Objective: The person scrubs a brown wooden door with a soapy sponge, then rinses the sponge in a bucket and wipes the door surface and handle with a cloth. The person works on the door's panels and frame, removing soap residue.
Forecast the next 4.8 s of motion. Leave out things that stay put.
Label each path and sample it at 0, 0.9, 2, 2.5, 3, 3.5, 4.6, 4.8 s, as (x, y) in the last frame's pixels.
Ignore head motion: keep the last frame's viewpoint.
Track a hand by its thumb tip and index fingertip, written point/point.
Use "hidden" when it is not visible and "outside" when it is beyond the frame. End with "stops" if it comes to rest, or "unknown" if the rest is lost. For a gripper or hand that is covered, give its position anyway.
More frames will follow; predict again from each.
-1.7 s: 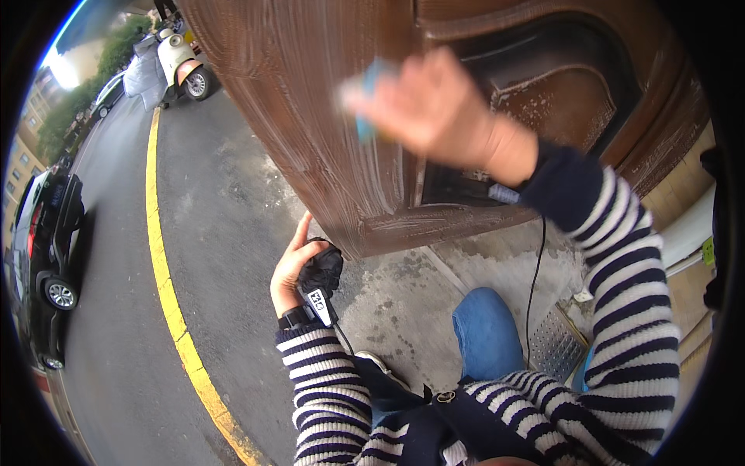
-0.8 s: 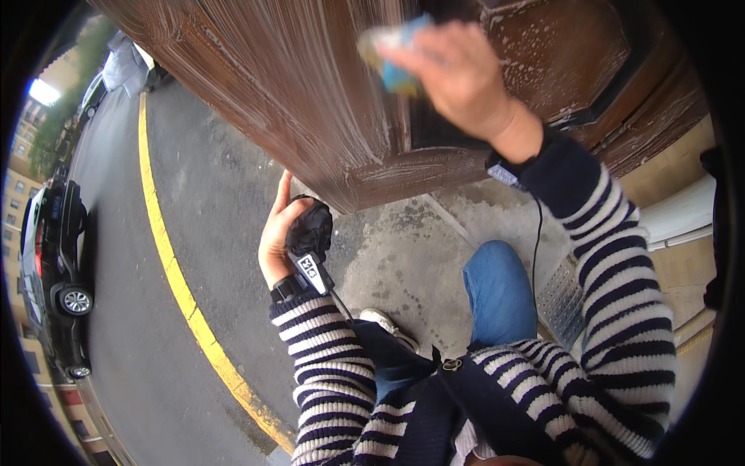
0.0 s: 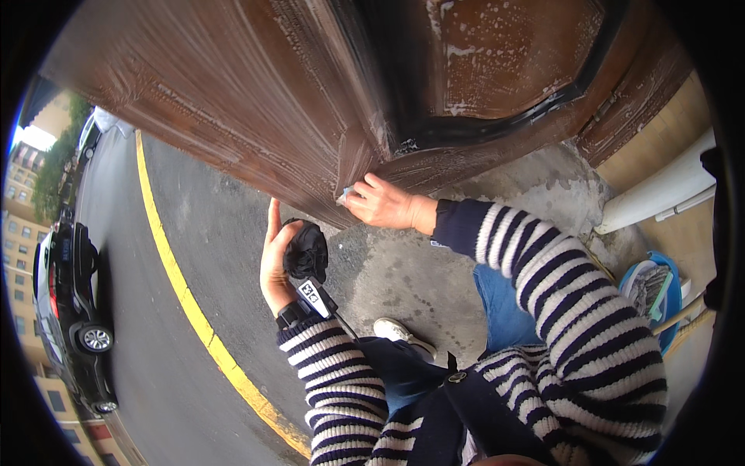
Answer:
blue and yellow sponge: (347, 196) (479, 143) (543, 73) (570, 45) outside (483, 11) (441, 98) (463, 116)
right hand: (359, 207)/(346, 201) (489, 143)/(491, 130) (546, 74)/(553, 47) (575, 65)/(581, 38) (530, 32)/outside (501, 30)/outside (454, 103)/(433, 91) (462, 128)/(443, 123)

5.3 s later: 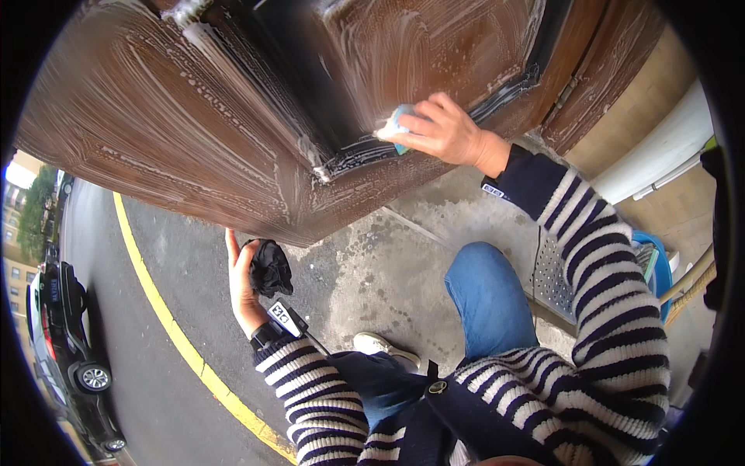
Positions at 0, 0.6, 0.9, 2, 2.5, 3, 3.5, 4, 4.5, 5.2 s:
blue and yellow sponge: (396, 127) (488, 94) (420, 124) (433, 46) (443, 74) (424, 73) (399, 91) (103, 46) (143, 76) (162, 146)
black cloth: (270, 268) (266, 268) (264, 266) (233, 254) (245, 248) (255, 251) (264, 249) (272, 250) (271, 250) (266, 258)
left hand: (250, 245)/(231, 226) (246, 243)/(228, 227) (246, 244)/(225, 229) (221, 228)/(211, 208) (230, 224)/(218, 204) (238, 223)/(220, 201) (244, 224)/(225, 202) (247, 228)/(225, 211) (246, 228)/(225, 206) (246, 236)/(229, 205)
right hand: (397, 143)/(379, 138) (494, 110)/(487, 107) (435, 139)/(426, 135) (457, 47)/(445, 31) (457, 82)/(445, 73) (445, 72)/(431, 60) (418, 97)/(397, 85) (142, 30)/(101, 40) (176, 79)/(143, 81) (134, 119)/(106, 122)

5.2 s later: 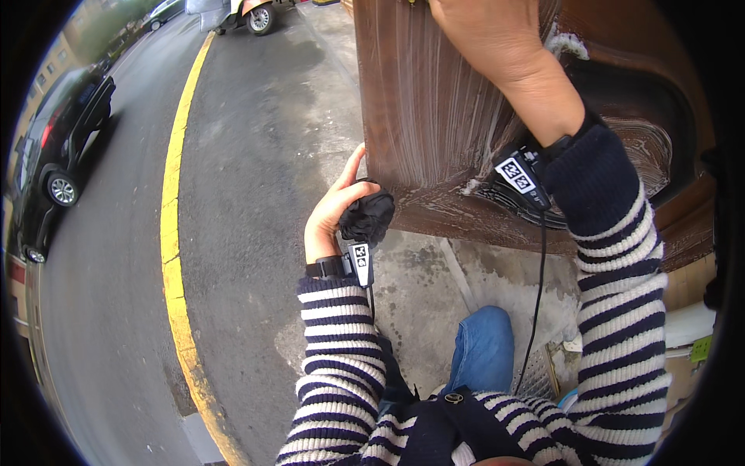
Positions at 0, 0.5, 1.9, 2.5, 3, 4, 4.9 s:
blue and yellow sponge: (410, 61) (375, 94) hidden (431, 200) (395, 216) (388, 215) (442, 221)
black cloth: (367, 216) (363, 214) (358, 209) (360, 206) (358, 209) (348, 212) (319, 203)
left hand: (371, 185)/(364, 148) (368, 191)/(367, 156) (364, 183)/(362, 148) (362, 170)/(357, 145) (361, 178)/(358, 147) (355, 175)/(350, 152) (328, 162)/(320, 144)
right hand: (420, 20)/outside (397, 116)/(384, 95) (510, 15)/outside (439, 215)/(435, 204) (408, 230)/(409, 226) (406, 233)/(404, 225) (460, 229)/(469, 224)

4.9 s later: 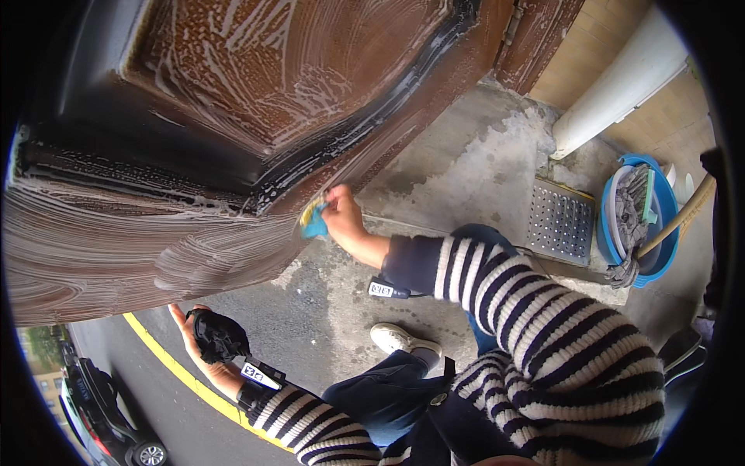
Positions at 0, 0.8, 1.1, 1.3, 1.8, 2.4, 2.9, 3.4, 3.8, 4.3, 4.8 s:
blue and yellow sponge: (313, 218) (342, 188) (434, 114) (464, 82) (373, 180) (299, 256) (432, 96) (329, 190) (473, 26) (336, 152) (346, 154)
black cloth: (219, 337) (219, 330) (222, 330) (219, 331) (220, 330) (227, 328) (229, 321) (226, 319) (226, 315) (225, 315) (233, 312)
left hand: (184, 317)/(174, 300) (190, 312)/(179, 296) (191, 313)/(180, 299) (189, 313)/(176, 296) (188, 308)/(178, 295) (187, 310)/(181, 295) (195, 302)/(181, 286) (192, 302)/(183, 289) (193, 299)/(180, 281) (191, 298)/(178, 282) (200, 296)/(180, 280)
right hand: (336, 202)/(336, 190) (356, 180)/(358, 167) (442, 106)/(445, 102) (468, 83)/(470, 78) (385, 168)/(386, 164) (308, 245)/(310, 238) (435, 96)/(439, 89) (333, 184)/(347, 167) (466, 33)/(476, 22) (346, 150)/(349, 134) (350, 152)/(350, 134)

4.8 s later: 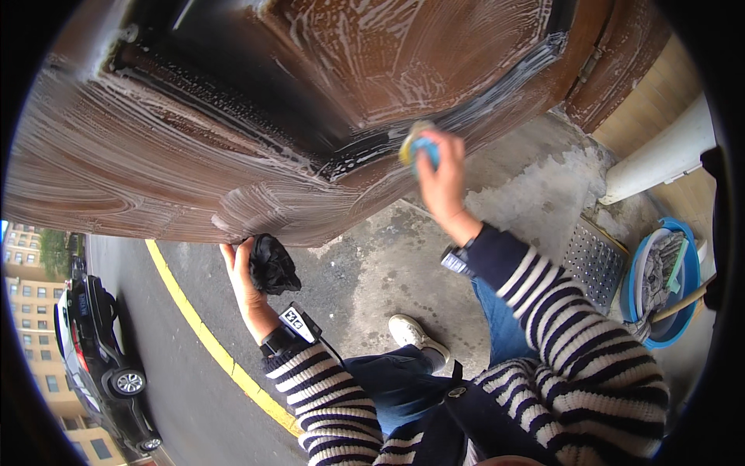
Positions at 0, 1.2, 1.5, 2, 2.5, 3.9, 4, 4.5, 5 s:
blue and yellow sponge: (419, 146) (384, 111) (337, 22) (329, 32) outside outside (455, 39) (504, 59) (325, 83)
right hand: (423, 145)/(427, 129) (393, 116)/(361, 108) (382, 65)/(349, 51) (365, 49)/(326, 28) (419, 15)/outside outside (465, 56)/(440, 38) (511, 73)/(484, 60) (347, 99)/(314, 76)

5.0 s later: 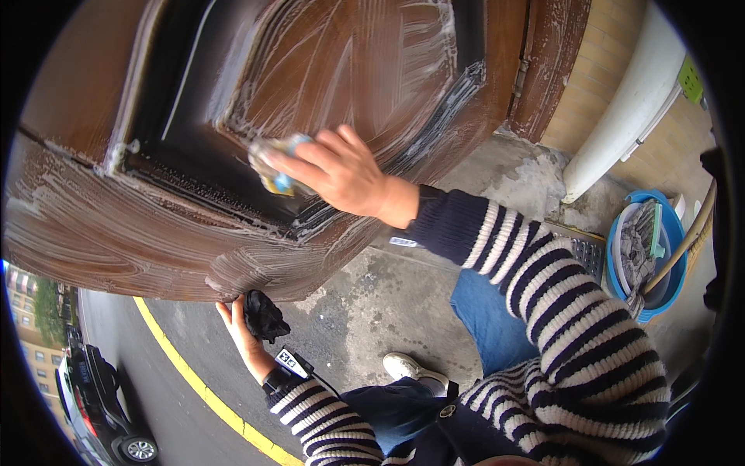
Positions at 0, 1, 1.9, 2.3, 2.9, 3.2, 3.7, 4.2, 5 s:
blue and yellow sponge: (279, 163) (446, 35) (468, 92) (517, 64) (573, 37) (549, 110) hidden hidden (512, 126)
black cloth: (264, 317) (263, 315) (265, 305) (294, 318) (506, 236) (531, 224) (519, 216) (504, 205) (462, 233)
left hand: (237, 296)/(222, 285) (235, 297)/(222, 286) (235, 291)/(219, 284) (269, 291)/(239, 276) (508, 209)/(489, 176) (536, 212)/(526, 179) (524, 192)/(517, 182) (509, 185)/(503, 169) (462, 228)/(440, 195)
right hand: (299, 173)/(269, 160) (460, 50)/(450, 36) (480, 96)/(470, 82) unknown

